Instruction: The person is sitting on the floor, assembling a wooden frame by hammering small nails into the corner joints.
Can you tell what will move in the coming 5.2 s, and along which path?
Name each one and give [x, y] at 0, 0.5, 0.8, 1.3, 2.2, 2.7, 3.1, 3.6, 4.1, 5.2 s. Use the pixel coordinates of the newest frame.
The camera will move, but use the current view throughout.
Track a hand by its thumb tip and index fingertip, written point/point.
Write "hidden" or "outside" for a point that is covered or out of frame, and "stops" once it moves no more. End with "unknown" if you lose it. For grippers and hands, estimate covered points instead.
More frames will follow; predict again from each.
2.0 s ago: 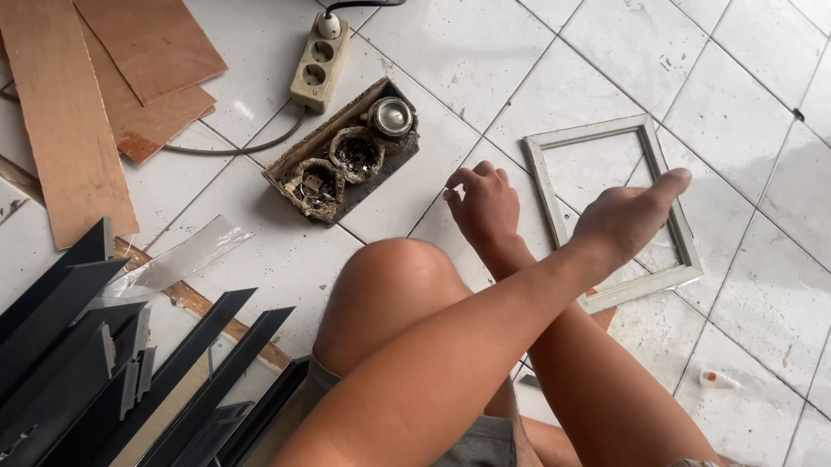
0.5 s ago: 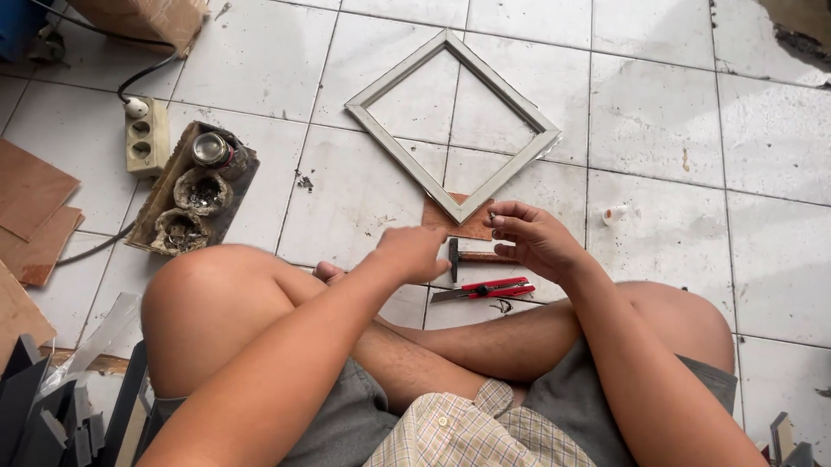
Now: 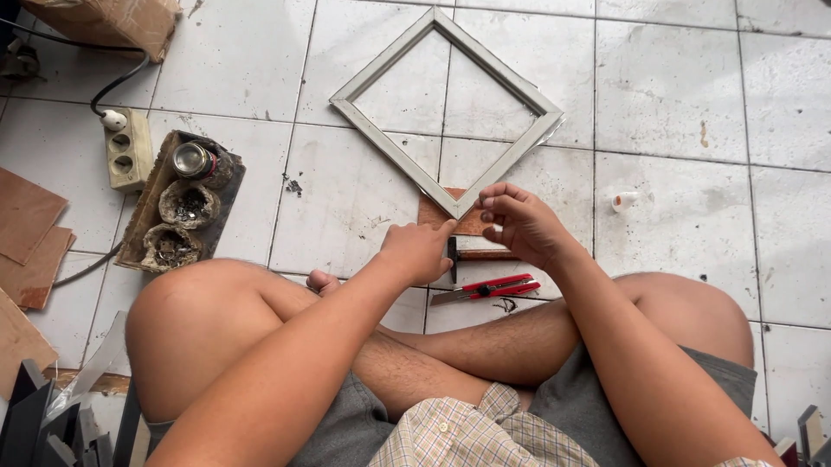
small hammer with wooden handle: [488, 256] [488, 256] [488, 256] [488, 256] [484, 228] [488, 246] [496, 248] [493, 247] [497, 242] [500, 244]
left hand: [445, 260]/[446, 225] [450, 263]/[453, 222] [450, 262]/[453, 225] [452, 263]/[455, 226] [440, 242]/[449, 232] [436, 249]/[442, 242] [435, 252]/[434, 249] stops
right hand: [485, 205]/[483, 195] [470, 213]/[469, 208] [467, 219]/[463, 213] [466, 219]/[462, 211] [491, 224]/[492, 217] [477, 222]/[475, 207] [476, 226]/[474, 213] [475, 225]/[474, 211] [478, 222]/[480, 215] [474, 228]/[476, 218]

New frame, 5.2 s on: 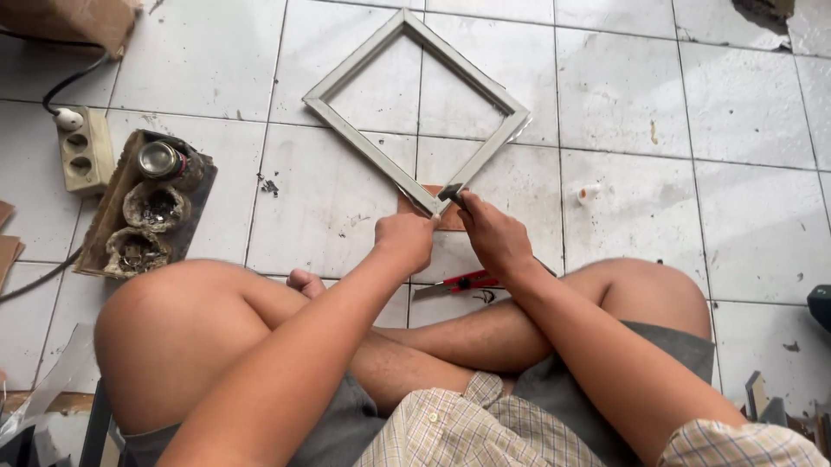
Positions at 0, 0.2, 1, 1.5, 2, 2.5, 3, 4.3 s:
wooden picture frame: [417, 110] [417, 110] [447, 56] [442, 54] [440, 51] [405, 88] [418, 90] [433, 99]
left hand: [426, 233]/[419, 232] [421, 227]/[426, 207] [489, 121]/[472, 102] [355, 108]/[377, 128] [376, 129]/[387, 143] [350, 122]/[368, 142] [353, 125]/[372, 143] [456, 210]/[434, 202]
right hand: [460, 211]/[461, 202] [465, 209]/[466, 198] [456, 219]/[455, 211] [467, 166]/[442, 169] [464, 170]/[447, 169] [454, 167]/[443, 188] [435, 185]/[426, 203] [455, 166]/[455, 193]

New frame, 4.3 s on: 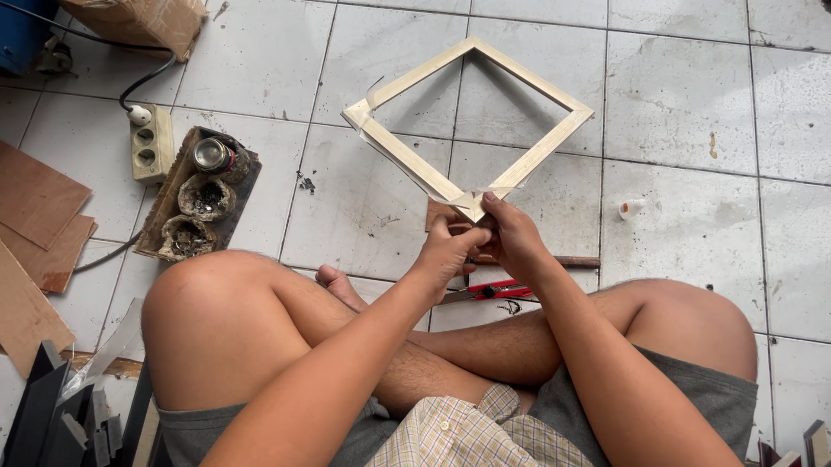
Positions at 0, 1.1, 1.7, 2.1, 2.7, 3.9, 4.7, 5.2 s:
wooden picture frame: [469, 123] [479, 124] [490, 122] [469, 128] [473, 93] [445, 106] [433, 104] [435, 106]
left hand: [488, 235]/[466, 223] [472, 202]/[476, 233] [383, 196]/[420, 221] [379, 168]/[424, 168] [365, 165]/[416, 167] [364, 182]/[400, 179] [361, 176]/[400, 177] [371, 192]/[404, 186]
right hand: [489, 190]/[487, 217] [482, 197]/[491, 225] [496, 193]/[497, 212] [488, 204]/[491, 225] [453, 231]/[462, 232] [520, 193]/[516, 207] [473, 204]/[464, 231] [441, 224]/[455, 218]

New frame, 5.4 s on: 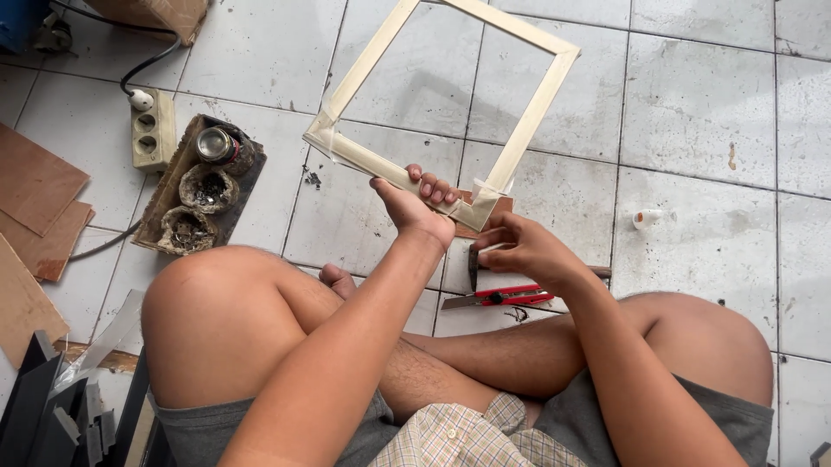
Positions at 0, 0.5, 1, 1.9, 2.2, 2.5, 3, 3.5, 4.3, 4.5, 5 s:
wooden picture frame: [443, 101] [443, 98] [460, 94] [473, 88] [459, 93] [472, 92] [477, 92] [507, 76] [483, 52] [507, 57] [522, 130]
left hand: [373, 180]/[410, 178] [371, 180]/[409, 180] [380, 179]/[413, 180] [369, 169]/[415, 181] [366, 173]/[409, 182] [373, 176]/[416, 185] [373, 165]/[419, 180] [527, 255]/[498, 202] [484, 183]/[472, 153] [441, 160]/[450, 138] [403, 154]/[418, 146]
right hand: [473, 257]/[480, 233] [487, 214]/[479, 231] [517, 192]/[487, 237] [493, 200]/[491, 203] [468, 245]/[473, 214] [486, 210]/[489, 197] [508, 192]/[492, 181] [542, 177]/[531, 167] [536, 176]/[520, 169] [503, 194]/[506, 161] [600, 216]/[529, 162]

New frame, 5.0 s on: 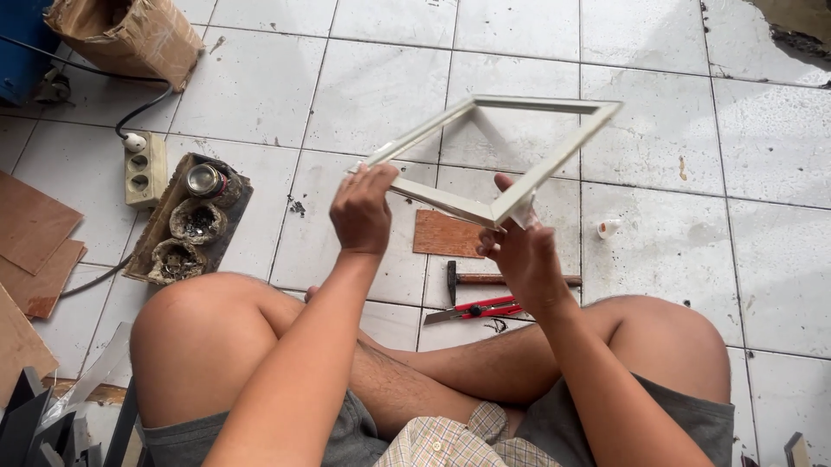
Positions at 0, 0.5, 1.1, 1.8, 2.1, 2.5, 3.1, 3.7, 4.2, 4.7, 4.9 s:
wooden picture frame: [487, 153] [453, 147] [439, 126] [437, 114] [442, 117] [438, 120] [437, 128] [434, 132] [443, 131] stops
small reddish-brown plywood piece: [449, 235] [449, 235] [450, 237] [460, 209] [453, 218] [454, 230] [451, 237] [462, 233] stops
left hand: [383, 179]/[396, 172] [389, 194]/[376, 189] [412, 180]/[406, 188] [395, 160]/[392, 175] [403, 174]/[400, 186] [410, 186]/[407, 193] [415, 195]/[409, 198] [414, 195]/[409, 197] [417, 194]/[413, 200] stops
right hand: [553, 225]/[494, 181] [495, 202]/[494, 205] [465, 255]/[474, 208] [478, 230]/[479, 216] [480, 229]/[486, 182] [480, 237]/[465, 211] [452, 245]/[464, 219] [527, 226]/[550, 199] [505, 229]/[515, 258] [495, 242]/[518, 230] [472, 235]/[486, 255]

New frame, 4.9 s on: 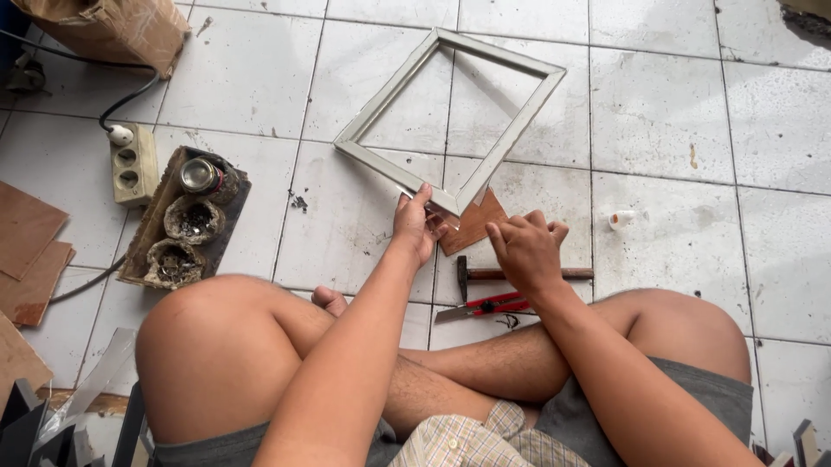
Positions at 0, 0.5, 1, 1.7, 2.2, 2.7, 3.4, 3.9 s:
small reddish-brown plywood piece: [473, 221] [473, 221] [473, 221] [472, 220] [463, 225] stops
right hand: [483, 224]/[497, 244] [518, 197]/[527, 215] [499, 215]/[525, 198] [468, 231]/[480, 199] [499, 214]/[509, 198] [472, 230]/[474, 218] [484, 213]/[500, 207] [517, 202]/[511, 230]

